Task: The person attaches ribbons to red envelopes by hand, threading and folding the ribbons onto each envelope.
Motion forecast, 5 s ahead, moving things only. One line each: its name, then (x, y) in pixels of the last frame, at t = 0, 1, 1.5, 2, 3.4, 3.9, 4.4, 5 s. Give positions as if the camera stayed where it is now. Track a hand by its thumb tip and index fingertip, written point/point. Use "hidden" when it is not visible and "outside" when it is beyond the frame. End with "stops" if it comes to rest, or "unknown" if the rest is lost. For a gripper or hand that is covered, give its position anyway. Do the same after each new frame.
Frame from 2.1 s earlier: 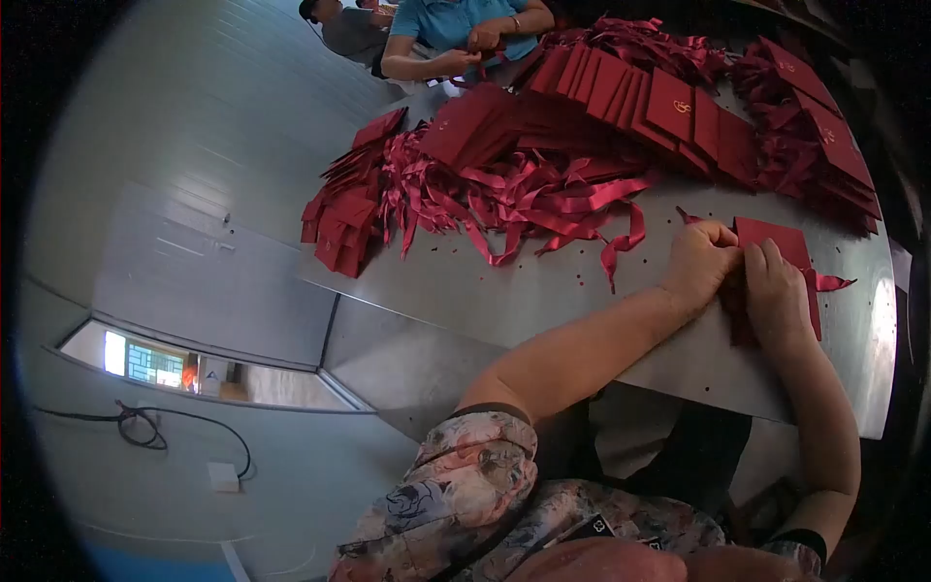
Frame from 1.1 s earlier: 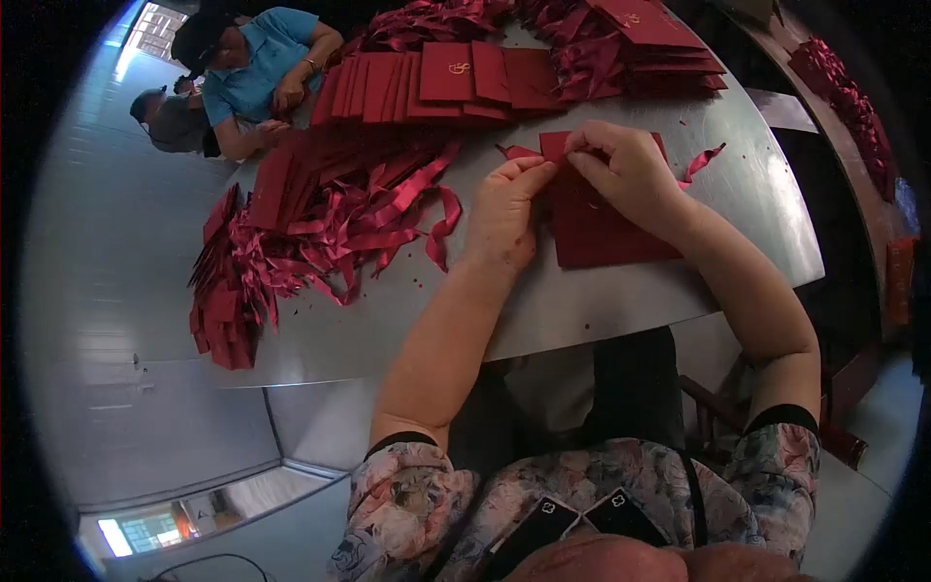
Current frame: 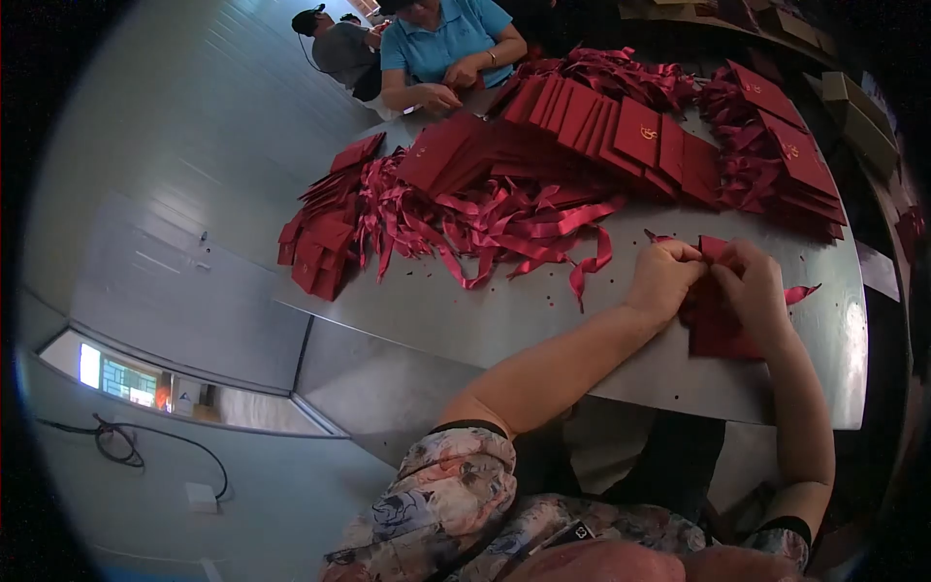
red paper gift bag with gold logo: (727, 303) (734, 315) (737, 322) (733, 323) (746, 337) stops
left hand: (706, 267)/(708, 264) (708, 281)/(722, 266) (704, 277)/(716, 278) (700, 284)/(713, 276) (706, 296)/(705, 289) stops
right hand: (720, 272)/(723, 262) (722, 271)/(724, 272) (720, 275)/(722, 278) (719, 286)/(720, 287) (718, 293)/(719, 294) stops

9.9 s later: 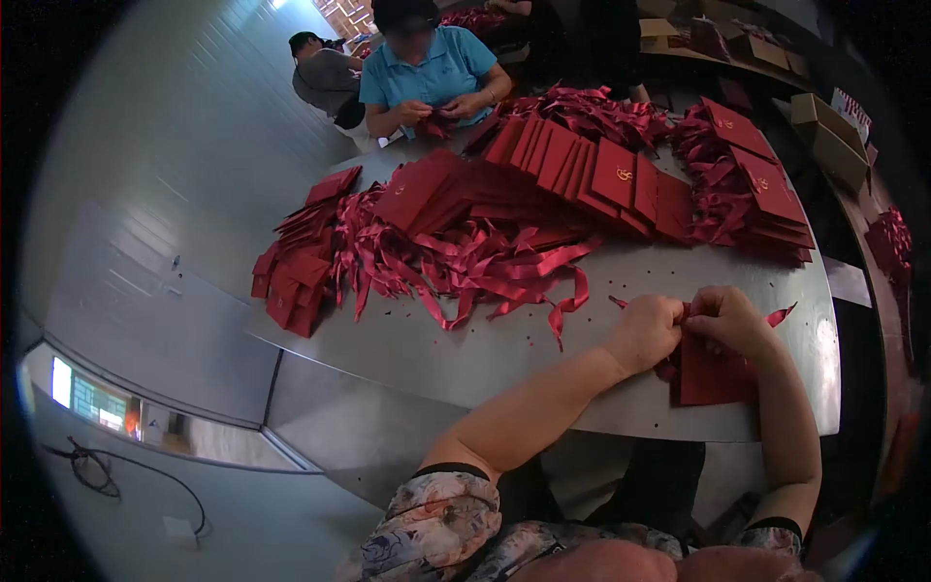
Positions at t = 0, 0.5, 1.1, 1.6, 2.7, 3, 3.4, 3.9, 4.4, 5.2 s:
red paper gift bag with gold logo: (717, 359) (715, 360) (697, 333) (685, 321) (686, 309) (686, 300) (688, 291) (683, 293) (695, 294) (688, 298)
red satin ribbon: (777, 316) (776, 317) (701, 297) (728, 286) (717, 276) (731, 264) (708, 268) (698, 264) stops
left hand: (679, 326)/(677, 323) (677, 327)/(678, 320) (640, 293)/(637, 292) (632, 285)/(626, 282) (651, 300)/(638, 303) (652, 282)/(649, 276) (652, 282)/(647, 270) (652, 282)/(649, 273) (662, 299)/(666, 273) (657, 288)/(656, 278)
right hand: (693, 325)/(697, 324) (692, 324)/(696, 322) (714, 317)/(710, 306) (779, 288)/(777, 282) (772, 259)/(771, 247) (803, 241)/(791, 209) (732, 288)/(725, 274) (684, 326)/(681, 320) stops

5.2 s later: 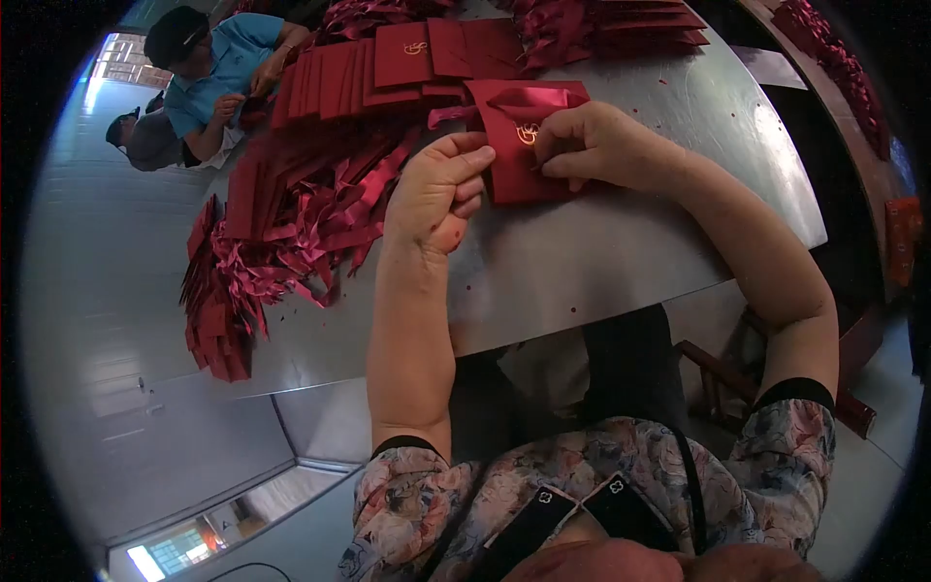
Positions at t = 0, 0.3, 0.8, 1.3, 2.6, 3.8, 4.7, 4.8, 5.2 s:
red paper gift bag with gold logo: (538, 140) (536, 140) (544, 133) (541, 135) (554, 121) (587, 136) (576, 137) (575, 136) (570, 130)
red satin ribbon: (532, 99) (530, 97) (544, 96) (535, 94) (553, 88) (578, 105) (571, 105) (570, 103) (560, 101)
left hand: (486, 149)/(483, 137) (493, 156)/(490, 139) (512, 170)/(503, 129) (501, 140)/(486, 119) (502, 146)/(502, 122) (538, 167)/(537, 165) (526, 167)/(527, 176) (518, 168)/(521, 176) (486, 132)/(479, 132)
right hand: (550, 171)/(547, 163) (550, 171)/(546, 164) (547, 162)/(540, 160) (545, 157)/(539, 153) (538, 149)/(531, 140) (581, 80)/(596, 78) (585, 64)/(580, 55) (582, 65)/(580, 55) (583, 82)/(568, 62)

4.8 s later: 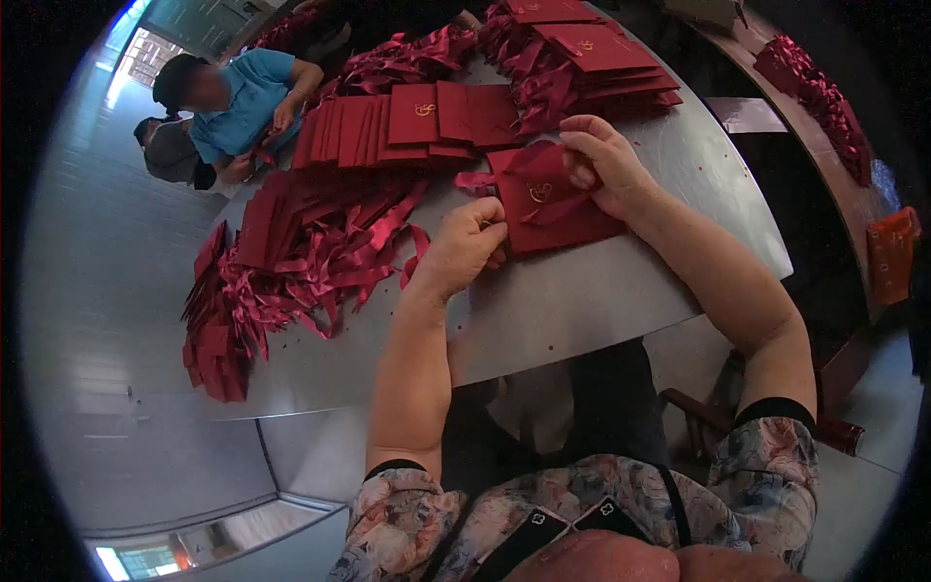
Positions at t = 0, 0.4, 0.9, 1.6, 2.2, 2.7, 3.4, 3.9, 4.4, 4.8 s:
red paper gift bag with gold logo: (556, 196) (552, 191) (546, 189) (545, 190) (546, 191) (544, 189) (549, 189) (550, 184) (603, 50) outside
red satin ribbon: (553, 167) (546, 165) (552, 162) (546, 162) (546, 165) (545, 168) (487, 199) (473, 200) (513, 73) (484, 6)
left hand: (507, 224)/(509, 231) (482, 192)/(476, 191) (492, 187)/(491, 184) (492, 178)/(491, 184) (492, 179)/(490, 181) (471, 187)/(468, 189) (423, 212)/(418, 213) (401, 190)/(391, 198) (411, 192)/(404, 209) (434, 199)/(424, 213)
right hand: (564, 134)/(563, 124) (565, 149)/(554, 130) (562, 142)/(550, 125) (558, 142)/(551, 128) (559, 143)/(551, 126) (572, 121)/(558, 122) (563, 123)/(545, 138) (547, 237)/(532, 195) (611, 48)/(586, 15) outside

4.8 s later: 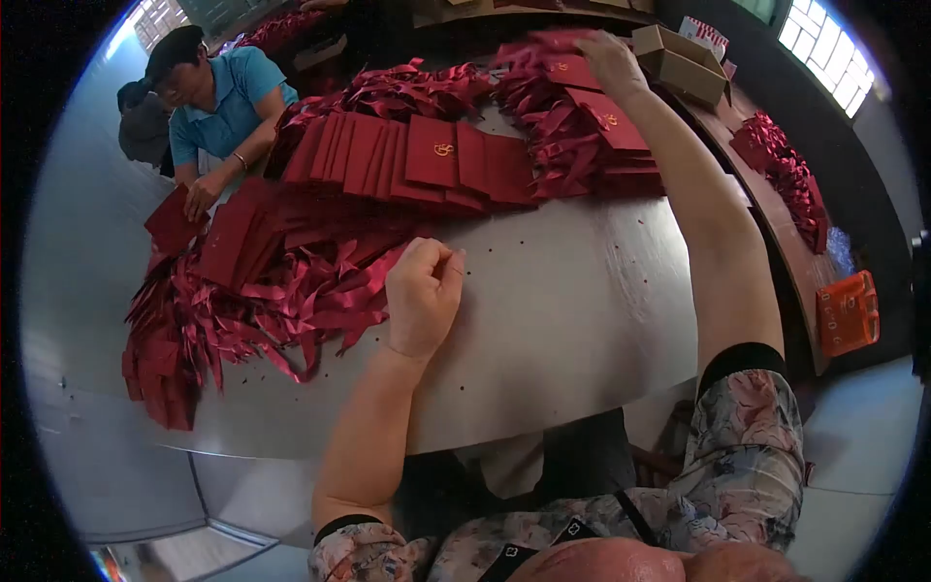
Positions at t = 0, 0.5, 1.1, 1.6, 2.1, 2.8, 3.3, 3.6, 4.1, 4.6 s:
red paper gift bag with gold logo: (570, 41) (559, 60) (575, 64) stops
red paper gift bag with gold logo: (445, 153) (445, 153) (445, 153) (445, 163) (560, 320) (465, 298) (531, 307) (536, 298) (523, 296) (526, 302)
red satin ribbon: hidden (416, 306) (416, 306) (416, 306) (416, 306) (407, 311) (732, 171) (684, 300) (639, 285) (636, 286)
left hand: (460, 253)/(446, 266) (532, 314)/(513, 316) (505, 290)/(479, 295) (499, 287)/(478, 292) (490, 327)/(460, 333) (544, 371)/(508, 358) (476, 264)/(488, 277) (464, 265)/(471, 269) (456, 265)/(456, 258) (469, 270)/(467, 263)
right hand: (589, 55)/(573, 36) (568, 72)/(547, 60) (496, 211)/(495, 167) (454, 163)/(462, 159) (592, 318)/(577, 296) (382, 312)/(367, 301) (732, 118)/(726, 111) (551, 238)/(552, 238) (517, 256)/(523, 247) (515, 268)/(518, 254)

